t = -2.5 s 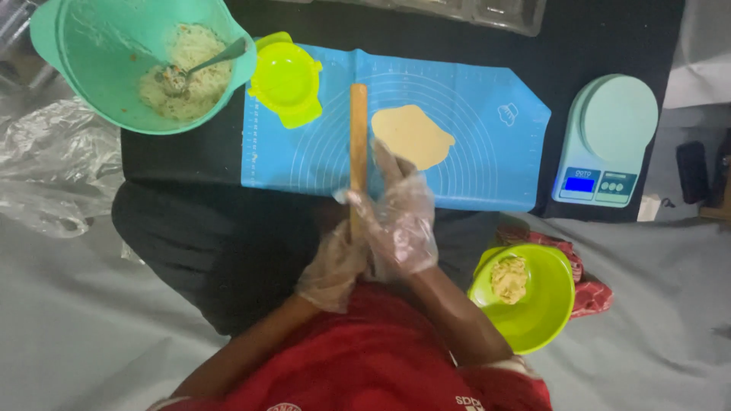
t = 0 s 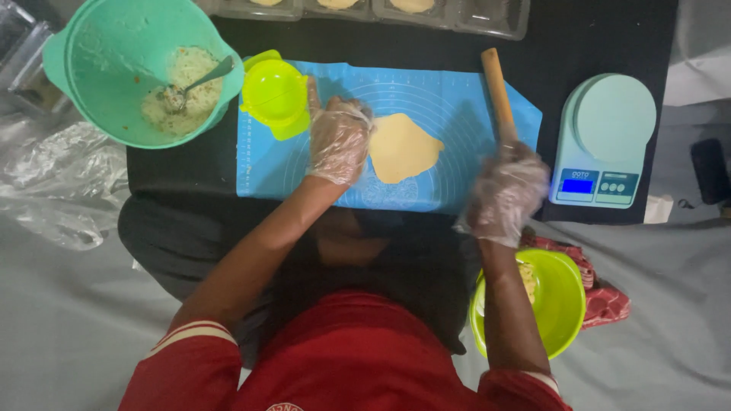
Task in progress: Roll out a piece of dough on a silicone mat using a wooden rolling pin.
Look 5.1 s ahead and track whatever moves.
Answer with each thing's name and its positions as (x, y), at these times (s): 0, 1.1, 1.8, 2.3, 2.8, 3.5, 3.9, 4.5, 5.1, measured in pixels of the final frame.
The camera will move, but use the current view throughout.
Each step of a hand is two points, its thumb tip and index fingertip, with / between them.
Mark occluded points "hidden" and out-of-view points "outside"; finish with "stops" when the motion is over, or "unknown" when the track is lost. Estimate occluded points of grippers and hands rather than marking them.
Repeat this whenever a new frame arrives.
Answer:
wooden rolling pin: (504, 116) (478, 118) (478, 118) (478, 118) (480, 128) (434, 150) (458, 149) (447, 126) (454, 134)
flattened piece of dough: (403, 147) (398, 157) (410, 162) (408, 122) (413, 128) stops
left hand: (365, 123)/(361, 113) (364, 129)/(361, 126) (390, 154)/(378, 155) (368, 139)/(386, 130) (386, 116)/(410, 94) (490, 114)/(518, 67) (541, 108)/(579, 75) (423, 78)/(427, 45) (411, 108)/(414, 62)
right hand: (482, 131)/(482, 139) (409, 133)/(408, 128) (433, 147)/(432, 141) (437, 147)/(430, 132) (473, 171)/(487, 171) (449, 197)/(451, 167) (457, 197)/(483, 172) (472, 142)/(473, 124) (450, 127)/(457, 128)

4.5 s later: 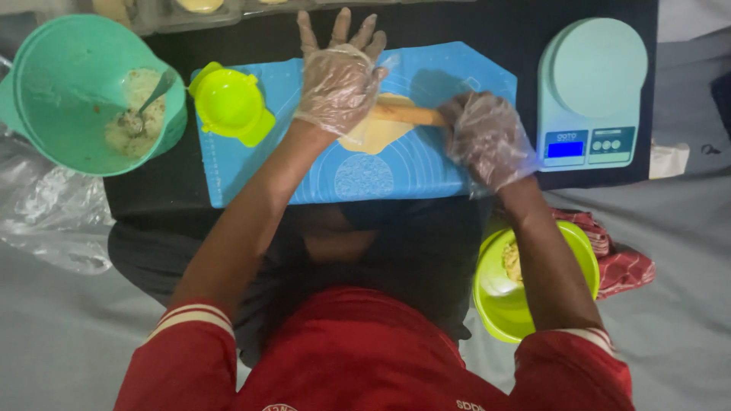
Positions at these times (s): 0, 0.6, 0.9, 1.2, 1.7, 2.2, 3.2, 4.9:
wooden rolling pin: (416, 115) (423, 123) (422, 129) (419, 135) (419, 138) (409, 104) (424, 157) (360, 152)
left hand: (383, 69)/(382, 33) (374, 103)/(367, 55) (380, 121)/(367, 70) (386, 126)/(368, 82) (376, 133)/(366, 95) (367, 104)/(348, 53) (390, 223)/(384, 187) (345, 193)/(354, 200)
right hand: (445, 128)/(444, 109) (419, 115)/(429, 115) (432, 137)/(423, 114) (425, 139)/(422, 122) (430, 127)/(433, 132) (416, 108)/(410, 89) (440, 200)/(446, 178) (346, 77)/(361, 14)

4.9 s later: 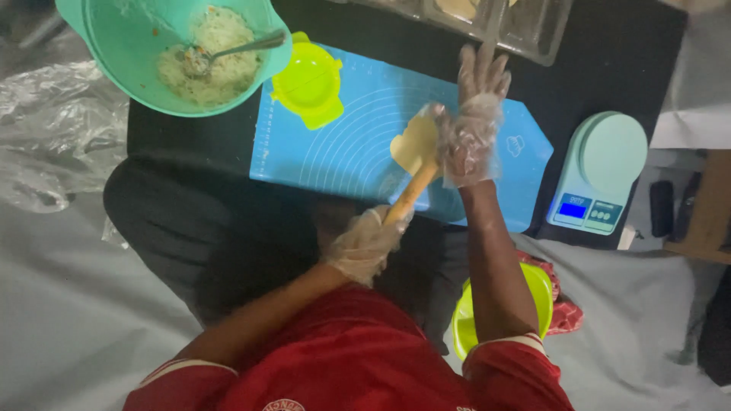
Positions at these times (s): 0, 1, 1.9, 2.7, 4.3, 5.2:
wooden rolling pin: (424, 176) (420, 176) (388, 160) (371, 153) (375, 153) (338, 159)
left hand: (405, 213)/(403, 221) (390, 212)/(397, 218) (368, 200)/(365, 217) (343, 200)/(357, 196) (354, 197)/(362, 200) (345, 221)/(343, 214)
right hand: (428, 98)/(465, 45) (418, 112)/(447, 52) (394, 75)/(424, 17) (380, 79)/(390, 45) (312, 87)/(351, 6) (362, 149)/(383, 79)

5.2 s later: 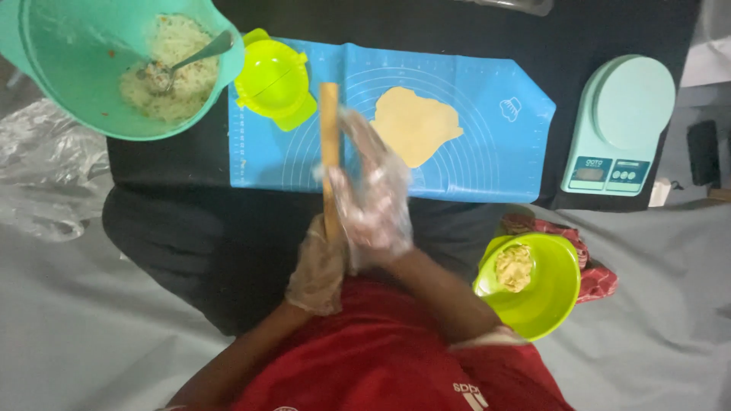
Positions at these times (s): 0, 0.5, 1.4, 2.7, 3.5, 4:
wooden rolling pin: (331, 162) (438, 142) (420, 168) (377, 179) (399, 185) (411, 177)
left hand: (348, 224)/(345, 216) (396, 125)/(414, 105) (383, 143)/(393, 97) (371, 214)/(363, 200) (397, 227)/(387, 224) (422, 245)/(409, 246)
right hand: (312, 189)/(324, 109) (422, 159)/(427, 133) (414, 167)/(419, 161) (336, 94)/(358, 35) (381, 116)/(435, 65) (406, 140)/(458, 97)

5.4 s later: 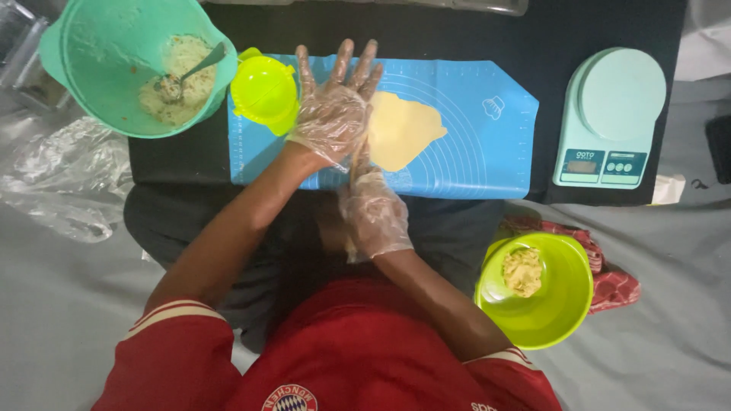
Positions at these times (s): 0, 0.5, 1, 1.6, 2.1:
wooden rolling pin: (360, 160) (416, 151) (453, 145) (468, 118) (464, 149)
left hand: (367, 107)/(381, 63) (368, 117)/(370, 81) (429, 95)/(431, 45) (438, 41)/outside (422, 101)/(420, 52)
right hand: (345, 184)/(364, 171) (427, 189)/(432, 149) (453, 116)/(468, 134) (453, 119)/(463, 80) (453, 120)/(470, 118)

